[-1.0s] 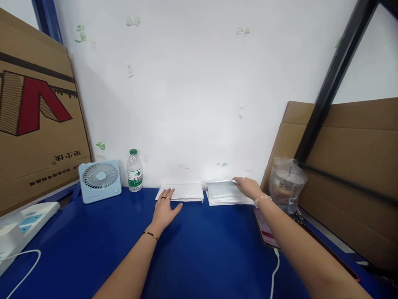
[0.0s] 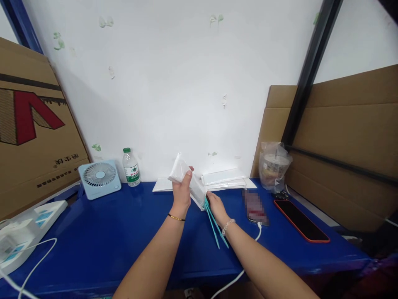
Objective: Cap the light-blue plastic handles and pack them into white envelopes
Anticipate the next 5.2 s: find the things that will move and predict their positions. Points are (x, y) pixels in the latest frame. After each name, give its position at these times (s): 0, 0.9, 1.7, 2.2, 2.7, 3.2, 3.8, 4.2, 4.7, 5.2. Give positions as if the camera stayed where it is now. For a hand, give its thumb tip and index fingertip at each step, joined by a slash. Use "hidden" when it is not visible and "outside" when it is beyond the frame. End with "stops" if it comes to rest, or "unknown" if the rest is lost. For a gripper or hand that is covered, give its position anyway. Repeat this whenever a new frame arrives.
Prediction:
white padded envelope: (188, 181) (164, 178) (150, 173) (146, 170) (133, 212) stops
bunch of light-blue plastic handles: (213, 223) (189, 203) (183, 206) (188, 212) (194, 214) (199, 213) (202, 215) (203, 214) (205, 215) (209, 214)
left hand: (189, 172)/(189, 168) (164, 162)/(166, 161) (155, 163)/(152, 160) (140, 160)/(139, 156) unknown
right hand: (207, 191)/(203, 198) (190, 208)/(190, 204) (190, 210)/(189, 206) (190, 210)/(190, 206) (206, 200)/(202, 199) (228, 238)/(224, 237) (219, 194)/(220, 192) (215, 205)/(211, 205) (212, 209)/(207, 210) (212, 205)/(209, 204)

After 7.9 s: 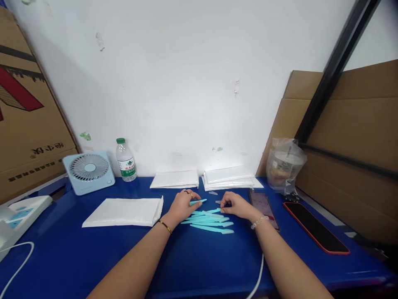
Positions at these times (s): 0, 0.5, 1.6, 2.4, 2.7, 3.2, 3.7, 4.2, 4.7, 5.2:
light-blue plastic handle: (211, 229) (211, 229) (211, 229) (211, 229) (211, 229) (211, 229) (211, 229) (211, 229) (211, 229) (208, 211)
left hand: (201, 204)/(200, 200) (196, 203)/(196, 204) (199, 206)/(205, 200) (202, 211)/(199, 213) (197, 207)/(195, 203) (197, 210)/(194, 212) (202, 218)/(200, 219) (206, 225)/(203, 222) (200, 217)/(196, 213) (203, 215)/(199, 217)
right hand: (221, 211)/(222, 208) (221, 204)/(222, 204) (217, 201)/(211, 196) (219, 212)/(221, 212) (223, 206)/(225, 206) (222, 209)/(224, 209) (221, 218)/(223, 216) (228, 228)/(228, 223) (225, 211)/(226, 207) (221, 213)/(223, 213)

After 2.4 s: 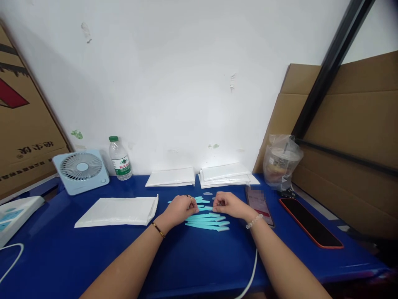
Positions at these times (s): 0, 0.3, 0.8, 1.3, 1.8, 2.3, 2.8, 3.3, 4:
light-blue plastic handle: (207, 227) (207, 227) (207, 227) (207, 227) (207, 227) (207, 227) (203, 209) (194, 192) (197, 193)
left hand: (197, 209)/(194, 211) (192, 205)/(191, 201) (192, 208)/(190, 210) (198, 216)/(196, 217) (201, 223)/(198, 220) (195, 215)/(192, 211) (198, 213)/(195, 215) (190, 193)/(190, 196) (191, 195)/(191, 197)
right hand: (214, 209)/(216, 210) (219, 204)/(221, 203) (218, 206)/(219, 206) (217, 216)/(219, 213) (223, 226)/(223, 221) (221, 209)/(222, 205) (216, 210)/(218, 211) (224, 184)/(221, 184) (217, 189)/(219, 194)

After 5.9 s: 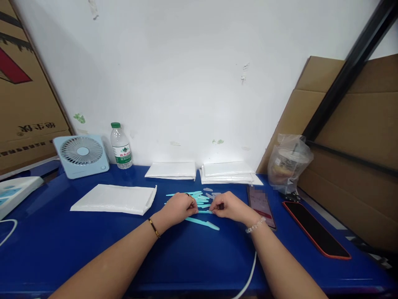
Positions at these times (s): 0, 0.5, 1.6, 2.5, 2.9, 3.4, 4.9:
left hand: (197, 210)/(194, 213) (193, 205)/(190, 208) (194, 203)/(189, 208) (188, 201)/(188, 200) (189, 200)/(190, 199) (193, 205)/(192, 208) (189, 199)/(188, 201)
right hand: (216, 212)/(210, 213) (222, 202)/(219, 204) (217, 204)/(216, 209) (220, 199)/(218, 201) (221, 199)/(219, 202) (218, 204)/(217, 207) (222, 197)/(218, 197)

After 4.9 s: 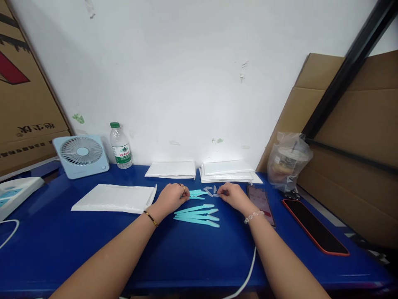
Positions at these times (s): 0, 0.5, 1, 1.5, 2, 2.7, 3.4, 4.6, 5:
left hand: (188, 198)/(188, 199) (192, 203)/(191, 205) (194, 200)/(193, 199) (192, 201)/(191, 202) (195, 203)/(194, 203) (188, 195)/(187, 193) (188, 195)/(187, 195) (191, 194)/(190, 199) (194, 198)/(194, 203)
right hand: (222, 195)/(218, 195) (216, 201)/(216, 201) (210, 194)/(210, 194) (212, 200)/(210, 198) (210, 203)/(208, 202) (214, 191)/(213, 193) (214, 194)/(213, 196) (216, 196)/(213, 196) (211, 197)/(206, 198)

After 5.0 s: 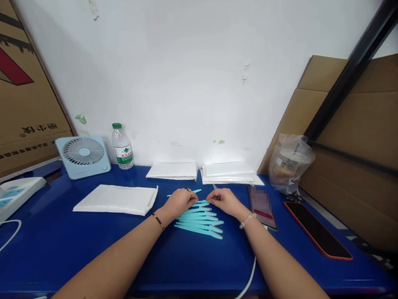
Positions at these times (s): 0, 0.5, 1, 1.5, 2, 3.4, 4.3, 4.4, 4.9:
white padded envelope: (117, 199) (117, 199) (117, 199) (117, 199) (117, 199) (117, 199) (198, 211) (200, 209) (196, 208)
bunch of light-blue plastic handles: (199, 220) (199, 220) (199, 220) (200, 217) (196, 220) (274, 275) (262, 219) (263, 212) (211, 193)
left hand: (196, 199)/(196, 204) (187, 194)/(190, 196) (191, 194)/(193, 198) (194, 231)/(198, 201) (197, 225)/(199, 214) (187, 280)/(191, 225) (209, 230)/(209, 199) (213, 224)/(210, 196) (215, 225)/(183, 176)
right hand: (213, 199)/(208, 199) (219, 195)/(216, 195) (213, 196)/(209, 197) (212, 231)/(202, 200) (209, 226)/(202, 215) (254, 225)/(246, 218) (267, 178)/(253, 192) (264, 172)/(247, 185) (189, 157)/(191, 172)

